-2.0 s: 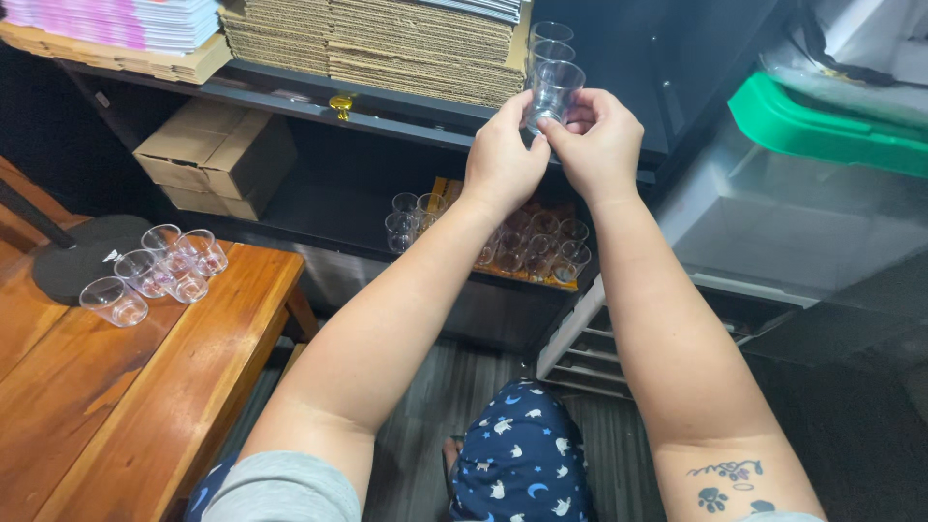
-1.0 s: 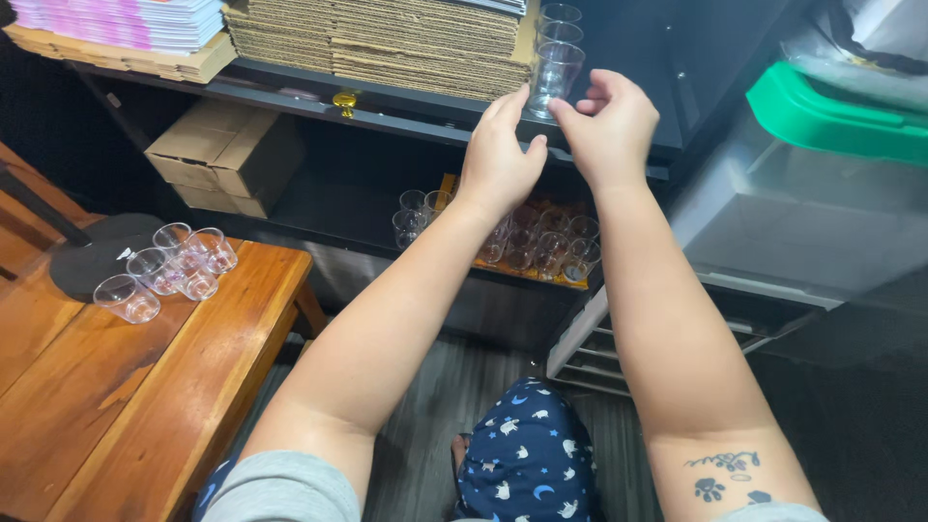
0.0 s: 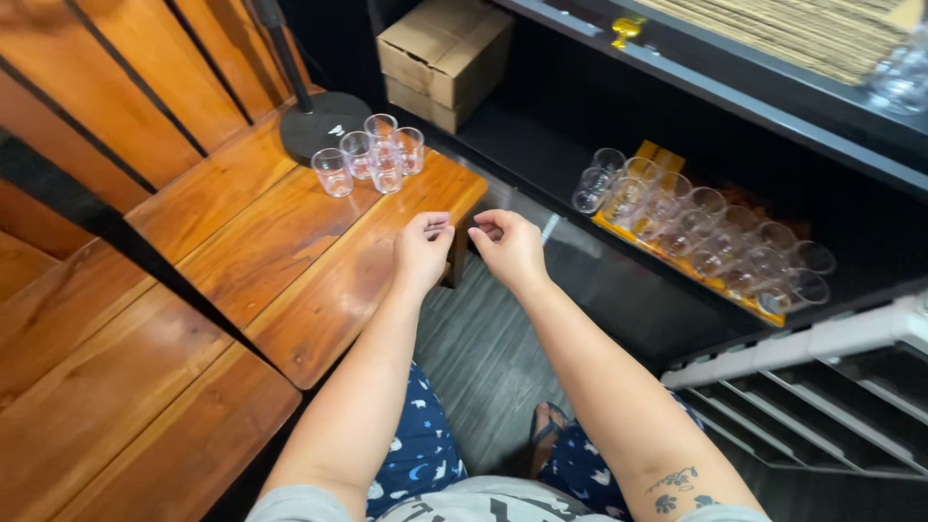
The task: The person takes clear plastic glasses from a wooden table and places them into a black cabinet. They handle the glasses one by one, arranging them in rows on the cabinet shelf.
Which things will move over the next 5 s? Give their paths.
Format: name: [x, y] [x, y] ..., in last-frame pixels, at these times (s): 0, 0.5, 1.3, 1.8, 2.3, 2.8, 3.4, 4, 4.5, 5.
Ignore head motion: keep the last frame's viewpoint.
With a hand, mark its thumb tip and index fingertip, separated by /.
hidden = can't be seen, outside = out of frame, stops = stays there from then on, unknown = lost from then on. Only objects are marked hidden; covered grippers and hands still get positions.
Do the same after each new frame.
clear plastic glass: [386, 168] [386, 168] [385, 174] [426, 182] [637, 172] outside outside outside stops
left hand: [451, 228]/[447, 216] [380, 192]/[355, 174] [384, 189]/[359, 172] [424, 198]/[400, 174] [644, 204]/[622, 165] outside outside [825, 231]/[846, 190] [564, 260]/[570, 249] [430, 229]/[435, 222]
right hand: [475, 231]/[477, 219] [398, 200]/[412, 177] [382, 191]/[393, 163] [421, 203]/[435, 173] [625, 209]/[666, 162] outside outside [898, 202]/[926, 188] [563, 254]/[565, 243] [428, 227]/[427, 216]

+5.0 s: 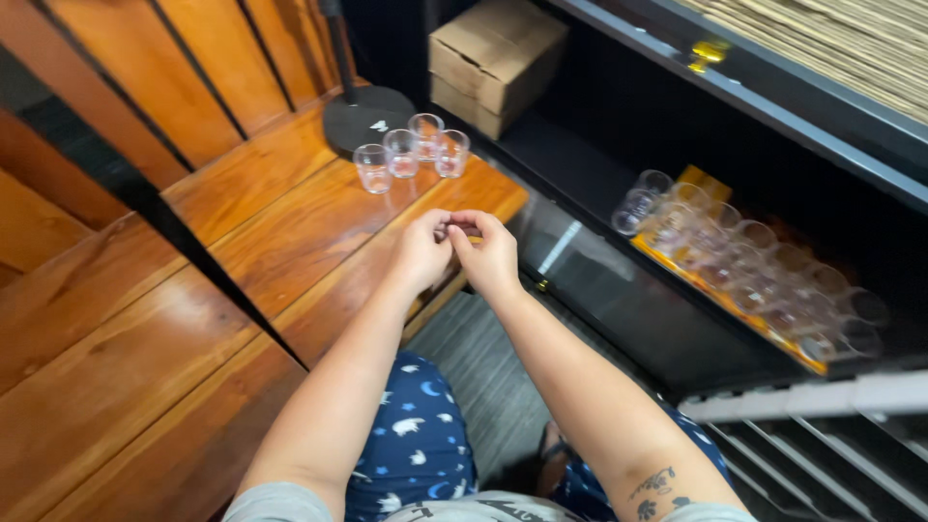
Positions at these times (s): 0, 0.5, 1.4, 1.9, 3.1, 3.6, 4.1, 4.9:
clear plastic glass: [373, 168] [373, 168] [391, 182] [553, 209] outside outside outside outside
left hand: [455, 230]/[460, 223] [350, 174]/[337, 152] [394, 199]/[374, 173] [556, 232]/[534, 196] outside outside outside [847, 270]/[886, 239]
right hand: [454, 228]/[455, 216] [364, 194]/[390, 165] [386, 204]/[401, 168] [537, 235]/[574, 197] outside outside outside [887, 263]/[916, 250]

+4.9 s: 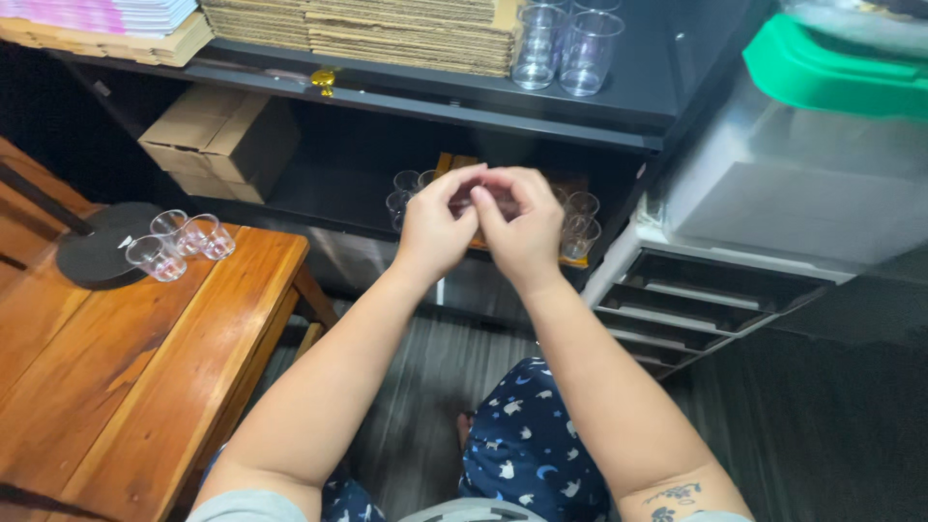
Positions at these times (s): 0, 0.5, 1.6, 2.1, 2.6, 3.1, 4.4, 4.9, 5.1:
clear plastic glass: [157, 258] [157, 258] [141, 253] [146, 261] [165, 285] [325, 261] [658, 51] stops
left hand: [481, 200]/[488, 168] [343, 276]/[347, 262] [147, 269]/[110, 258] [159, 268]/[128, 262] [180, 295]/[145, 282] [331, 278]/[302, 251] [661, 86]/[634, 47] [658, 104]/[634, 79] [599, 165]/[584, 131]
right hand: [479, 187]/[485, 171] [336, 272]/[335, 260] [145, 285]/[163, 249] [147, 283]/[157, 252] [172, 306]/[175, 271] [321, 282]/[337, 248] [633, 81]/[679, 44] [654, 94]/[698, 64] [623, 150]/[644, 125]

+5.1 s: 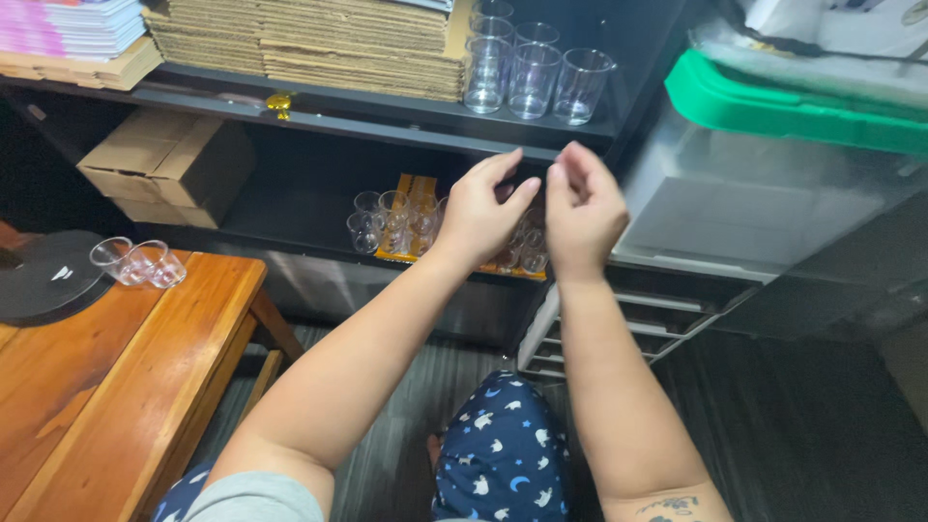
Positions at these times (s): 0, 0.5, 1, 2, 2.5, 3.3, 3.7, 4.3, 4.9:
clear plastic glass: [157, 265] [157, 265] [157, 265] [158, 254] [171, 255] [445, 194] [568, 120] [591, 93] [588, 84]
left hand: [534, 182]/[520, 151] [367, 290]/[365, 271] [255, 332]/[251, 316] [157, 269]/[129, 259] [169, 267]/[133, 259] [431, 223]/[411, 187] [541, 150]/[537, 112] [570, 136]/[571, 85] [568, 143]/[566, 87]
right hand: [555, 168]/[572, 145] [355, 283]/[352, 273] [252, 330]/[246, 322] [158, 272]/[164, 241] [166, 272]/[169, 243] [437, 224]/[461, 180] [548, 148]/[588, 110] [575, 120]/[616, 85] [572, 110]/[614, 78]

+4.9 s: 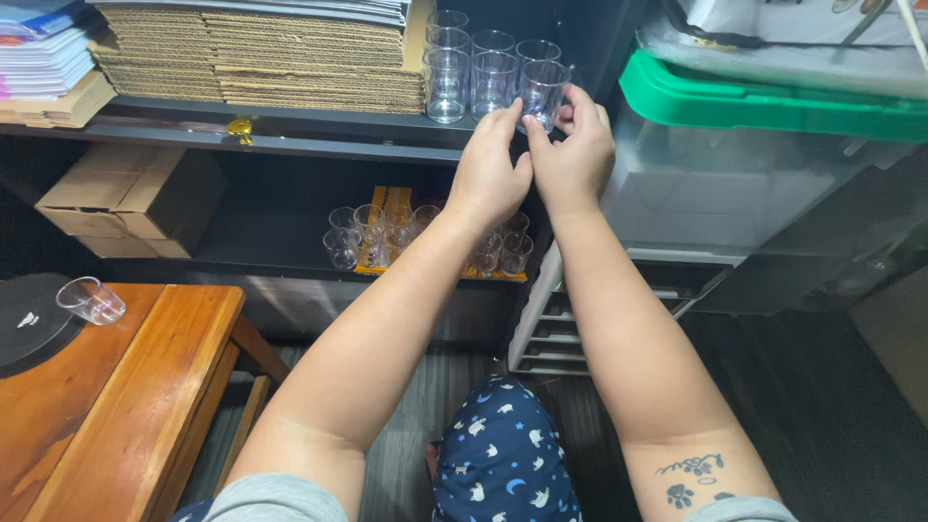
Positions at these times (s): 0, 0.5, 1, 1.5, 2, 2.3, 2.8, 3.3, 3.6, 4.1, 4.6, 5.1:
clear plastic glass: [91, 300] [91, 300] [91, 300] [91, 300] [91, 300] [91, 300] [91, 300] [91, 300] [90, 292] [116, 292] [275, 235] [489, 131]
left hand: [526, 152]/[518, 99] [524, 153]/[526, 107] [509, 183]/[503, 136] [368, 317]/[373, 304] [292, 384]/[296, 357] [259, 393]/[260, 359] [207, 356]/[206, 343] [73, 306]/[47, 295] [87, 301]/[53, 287] [114, 306]/[77, 287] [272, 268]/[233, 225] [476, 161]/[462, 118]
right hand: [527, 121]/[563, 88] [533, 118]/[560, 87] [538, 150]/[554, 130] [360, 314]/[356, 306] [295, 383]/[283, 379] [255, 404]/[240, 387] [224, 359]/[215, 340] [135, 300]/[145, 273] [100, 312]/[100, 279] [117, 317]/[122, 280] [273, 266]/[292, 219] [478, 162]/[512, 122]

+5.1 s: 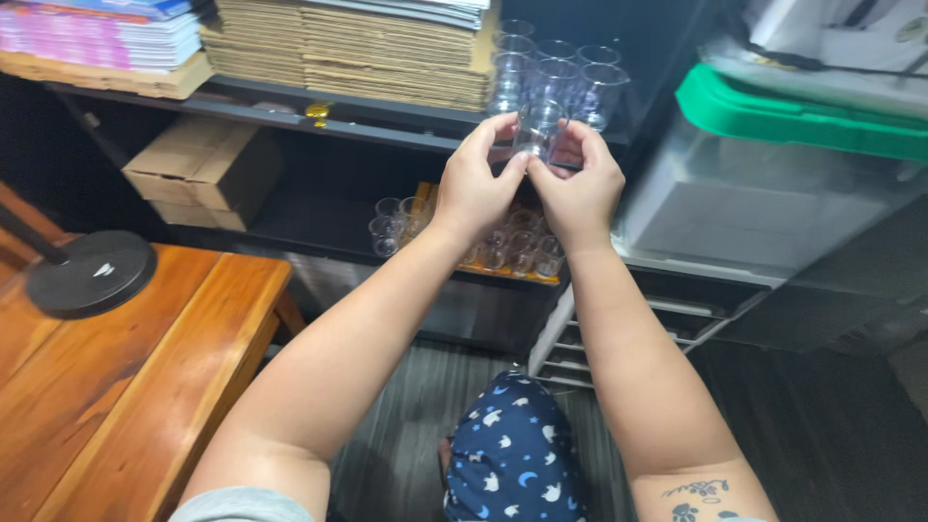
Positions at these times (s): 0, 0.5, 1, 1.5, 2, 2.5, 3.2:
clear plastic glass: [539, 129] [557, 104] [557, 96] stops
left hand: [526, 155]/[517, 115] [543, 126]/[536, 88] [549, 127]/[542, 95] [548, 132]/[539, 102] [548, 140]/[544, 103] [559, 149]/[554, 110] [468, 351]/[467, 324]
right hand: [526, 157]/[561, 123] [550, 127]/[581, 101] [545, 121]/[582, 96] [548, 119]/[574, 105] [593, 119]/[595, 112] [587, 124]/[591, 113] [471, 335]/[465, 324]

